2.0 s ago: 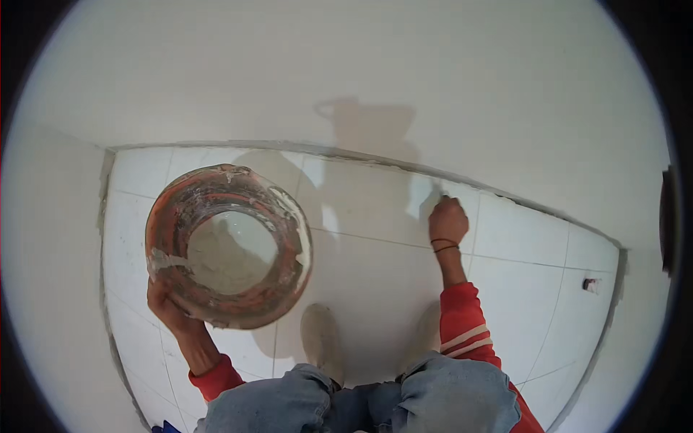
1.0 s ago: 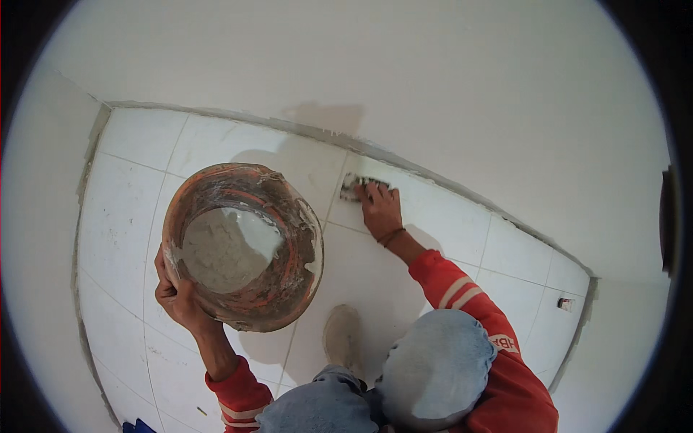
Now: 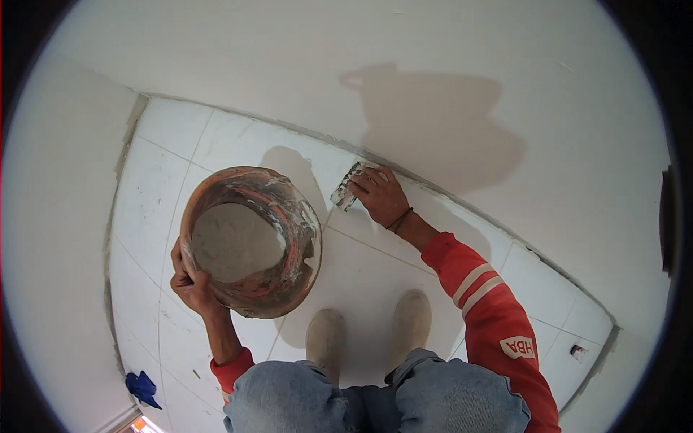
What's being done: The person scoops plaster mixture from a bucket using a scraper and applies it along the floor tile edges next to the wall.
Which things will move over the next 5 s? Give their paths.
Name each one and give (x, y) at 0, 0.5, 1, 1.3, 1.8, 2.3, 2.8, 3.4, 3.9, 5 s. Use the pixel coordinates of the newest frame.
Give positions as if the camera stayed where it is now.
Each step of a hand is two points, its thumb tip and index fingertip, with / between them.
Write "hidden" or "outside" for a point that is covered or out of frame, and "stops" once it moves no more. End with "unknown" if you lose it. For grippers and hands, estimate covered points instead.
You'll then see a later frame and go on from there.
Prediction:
flat plaster scraper: (352, 186) (360, 188) (380, 195) (397, 204) (454, 239) (500, 254) (429, 208) (417, 213) (406, 207) (386, 200)
left hand: (206, 269)/(200, 240) (217, 263)/(215, 235) (208, 261)/(203, 228) (205, 263)/(199, 229) (197, 264)/(189, 234) (187, 258)/(182, 230) (189, 260)/(186, 235) (191, 267)/(185, 238) (190, 272)/(184, 243) (186, 272)/(186, 258)
right hand: (360, 194)/(353, 186) (368, 196)/(362, 189) (393, 204)/(384, 196) (411, 213)/(401, 205) (467, 247)/(457, 237) (494, 265)/(498, 262) (428, 219)/(434, 214) (422, 209)/(422, 219) (412, 203)/(415, 215) (390, 195)/(395, 208)

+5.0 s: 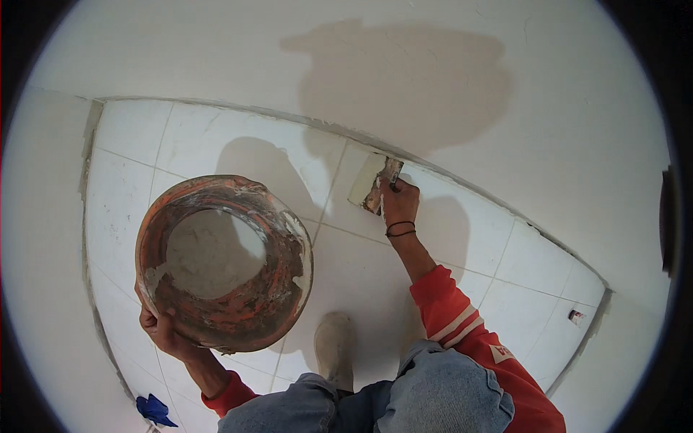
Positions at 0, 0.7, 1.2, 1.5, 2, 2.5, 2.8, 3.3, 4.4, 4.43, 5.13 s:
flat plaster scraper: (375, 184) (333, 215) (383, 273) (395, 187) (390, 168) (390, 189) (395, 166) (383, 174) (357, 198) (361, 187) (325, 166)
left hand: (164, 309)/(161, 292) (164, 312)/(160, 287) (164, 296)/(154, 266) (161, 299)/(156, 269) (158, 304)/(158, 274) (157, 307)/(157, 279) (157, 306)/(158, 278) (162, 306)/(159, 276) (164, 304)/(160, 280) (164, 304)/(160, 279) (165, 301)/(163, 273)
right hand: (380, 178)/(385, 192) (344, 223)/(340, 208) (401, 286)/(384, 272) (399, 204)/(391, 185) (391, 184)/(383, 164) (390, 206)/(381, 188) (396, 181)/(387, 164) (391, 187)/(385, 172) (369, 213)/(362, 206) (375, 203)/(368, 196) (338, 165)/(328, 168)

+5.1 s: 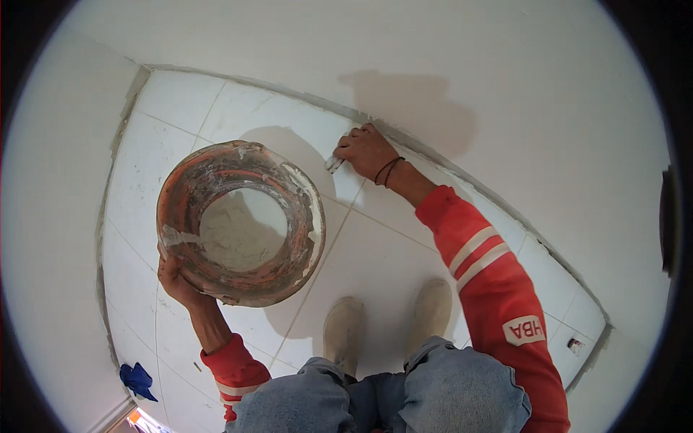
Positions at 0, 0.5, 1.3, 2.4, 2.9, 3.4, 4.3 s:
flat plaster scraper: (340, 155) (369, 167) (366, 188) (377, 251) (377, 251) (353, 246) (429, 206)
left hand: (172, 255)/(175, 230) (174, 259)/(176, 233) (175, 259)/(175, 234) (181, 262)/(185, 256) (184, 269)/(187, 259) (180, 264)/(185, 243) (175, 255)/(177, 232)
right hand: (353, 156)/(343, 158) (387, 170)/(370, 170) (380, 184)/(370, 183) (391, 201)/(392, 196) (385, 191)/(387, 178) (355, 245)/(358, 234) (434, 216)/(440, 210)

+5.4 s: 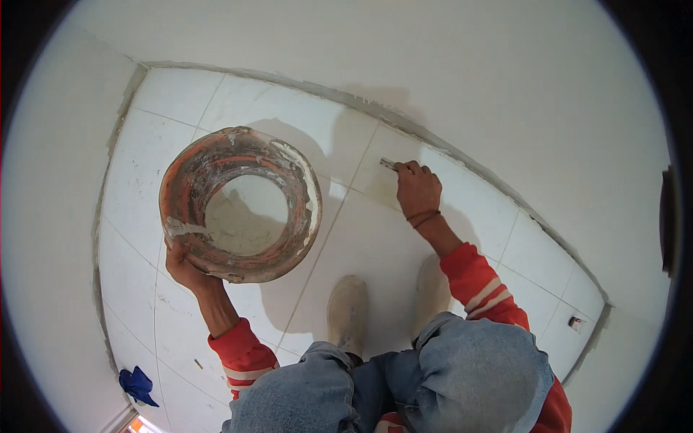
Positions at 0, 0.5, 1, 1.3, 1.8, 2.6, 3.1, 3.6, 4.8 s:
orange plaster-stained bucket: (240, 205) (243, 201) (237, 205) (242, 203) (240, 204) (433, 238) (467, 252) (469, 243) (362, 211)
flat plaster scraper: (392, 166) (359, 207) (345, 217) (372, 174) (427, 170) (447, 233) (425, 206) (445, 200) (499, 199)
left hand: (180, 241)/(178, 217) (176, 237)/(179, 215) (175, 238)/(176, 215) (179, 237)/(178, 215) (178, 238)/(180, 215) (365, 236)/(391, 196) (400, 207)/(439, 195) (425, 173)/(463, 143) (283, 193)/(292, 156)
right hand: (395, 185)/(390, 175) (356, 220)/(354, 205) (359, 221)/(354, 214) (379, 194)/(373, 186) (426, 191)/(420, 184) (459, 242)/(468, 247) (428, 222)/(433, 214) (457, 220)/(457, 210) (495, 213)/(496, 196)

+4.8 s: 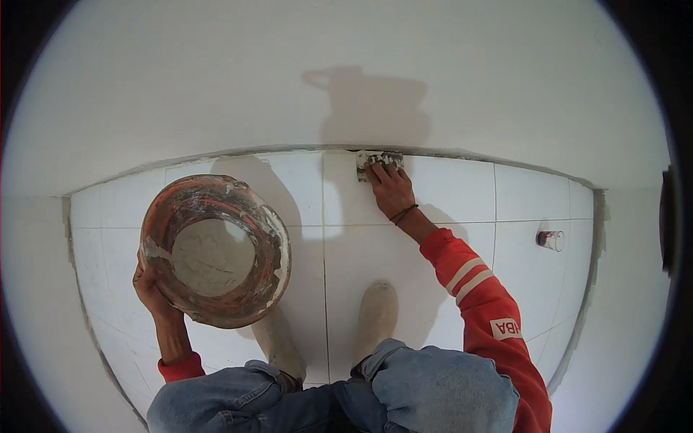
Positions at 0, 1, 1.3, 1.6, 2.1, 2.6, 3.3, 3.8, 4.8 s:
flat plaster scraper: (378, 167) (358, 169) (393, 163) (382, 202) (377, 175) (381, 160) (360, 201) (314, 286) (301, 275)
left hand: (155, 268)/(157, 239) (161, 262)/(163, 236) (157, 264)/(158, 238) (156, 261)/(156, 235) (163, 260)/(161, 227) (160, 260)/(160, 231) (162, 254)/(160, 223) (158, 240)/(159, 211) (173, 236)/(175, 206)
right hand: (376, 184)/(370, 167) (364, 180)/(361, 171) (396, 171)/(387, 158) (386, 208)/(378, 197) (382, 167)/(389, 172) (384, 172)/(379, 159) (367, 217)/(357, 202) (330, 293)/(313, 291) (294, 262)/(303, 259)

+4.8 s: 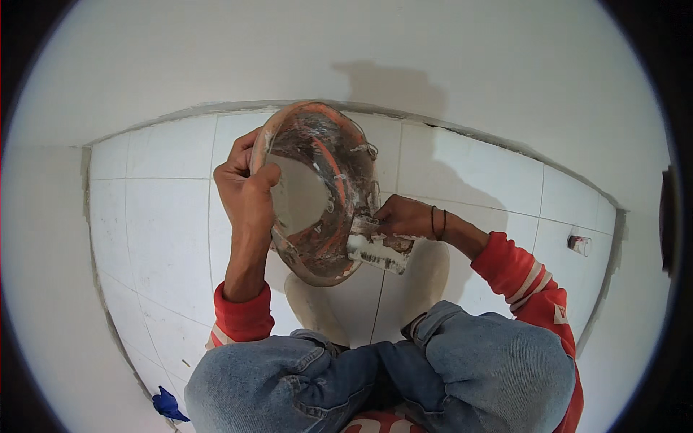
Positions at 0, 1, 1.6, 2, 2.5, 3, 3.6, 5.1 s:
orange plaster-stained bucket: (314, 194) (296, 199) (294, 201) (293, 202) (294, 200) (293, 201) (307, 194) (288, 203)
flat plaster scraper: (380, 246) (477, 150) (465, 147) (479, 171) (420, 151) (467, 153) (301, 197) (484, 149)
left hand: (269, 173)/(274, 141) (223, 198)/(227, 165) (219, 206)/(226, 174) (220, 209)/(227, 176) (222, 197)/(230, 170) (220, 196)/(227, 173) (248, 200)/(257, 174) (213, 205)/(220, 176)
right hand: (377, 231)/(382, 230) (483, 169)/(480, 154) (462, 162)/(457, 148) (486, 182)/(481, 170) (433, 160)/(429, 153) (467, 169)/(464, 155) (301, 195)/(307, 192) (488, 159)/(485, 149)

